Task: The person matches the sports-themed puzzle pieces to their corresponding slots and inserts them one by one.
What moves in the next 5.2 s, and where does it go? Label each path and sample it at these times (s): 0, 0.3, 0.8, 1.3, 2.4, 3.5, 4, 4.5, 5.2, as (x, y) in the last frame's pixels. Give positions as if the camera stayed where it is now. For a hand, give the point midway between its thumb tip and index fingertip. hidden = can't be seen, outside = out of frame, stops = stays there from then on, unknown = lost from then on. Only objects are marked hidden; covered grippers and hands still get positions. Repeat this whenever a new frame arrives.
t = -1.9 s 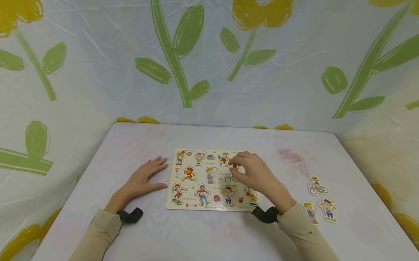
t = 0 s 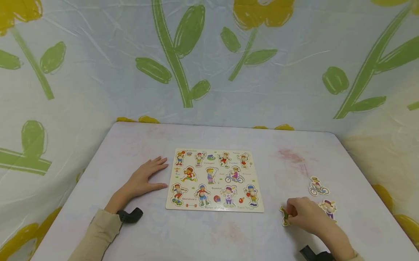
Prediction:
running child puzzle piece: (289, 215) (288, 215) (286, 214) (277, 207) (251, 192) (214, 173) (195, 170) (188, 174) (188, 176)
right hand: (297, 219) (296, 219) (295, 218) (285, 206) (259, 188) (223, 173) (205, 167) (197, 172) (195, 176)

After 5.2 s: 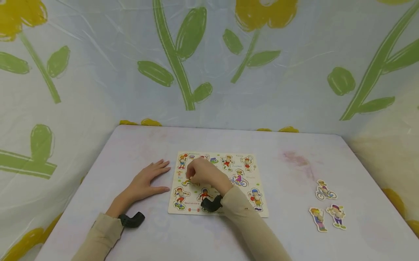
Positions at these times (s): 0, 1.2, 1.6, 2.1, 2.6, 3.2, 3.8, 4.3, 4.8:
right hand: (197, 180) (197, 179) (195, 176) (210, 173) (236, 172) (270, 170) (307, 174) (325, 184) (329, 191)

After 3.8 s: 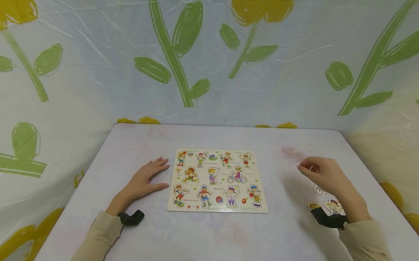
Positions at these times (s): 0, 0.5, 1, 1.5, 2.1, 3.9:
cyclist puzzle piece: (321, 189) (321, 189) (323, 186) (322, 185) (314, 182) (261, 159)
right hand: (305, 169) (324, 179) (327, 187) (327, 186) (320, 183) (267, 159)

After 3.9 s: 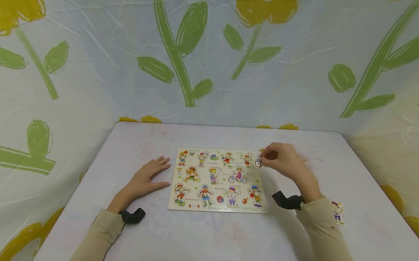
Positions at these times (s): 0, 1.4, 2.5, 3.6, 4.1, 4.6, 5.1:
cyclist puzzle piece: (263, 159) (236, 175) stops
blond golfer puzzle piece: (317, 214) (317, 214) (317, 214) (317, 214) (317, 214) (317, 215) (310, 209)
right hand: (268, 160) (242, 176) (242, 175) (297, 185) (321, 210) (324, 215) (319, 210)

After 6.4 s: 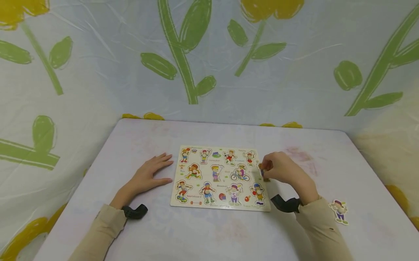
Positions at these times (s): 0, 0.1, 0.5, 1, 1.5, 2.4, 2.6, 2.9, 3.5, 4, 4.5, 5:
blond golfer puzzle piece: (264, 173) (259, 171) (237, 166) (217, 171) stops
right hand: (270, 173) (264, 171) (243, 167) (224, 170) (221, 175) (222, 175) (222, 174) (226, 169) (252, 170) (279, 174) (308, 182) (331, 190)

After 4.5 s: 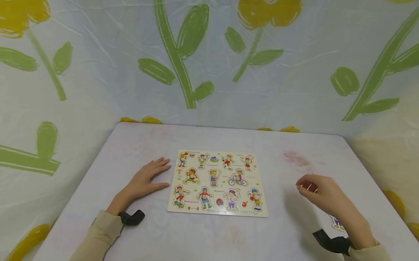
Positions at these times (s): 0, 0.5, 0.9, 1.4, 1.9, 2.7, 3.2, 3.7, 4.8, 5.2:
purple-capped baseball player puzzle piece: (338, 223) (338, 223) (338, 223) (338, 223) (335, 218) (325, 212) (312, 203) (291, 194) (243, 193) (234, 198)
right hand: (305, 188) (327, 196) (343, 204) (342, 214) (341, 216) (333, 209) (318, 201) (297, 194) (250, 192) (242, 199)

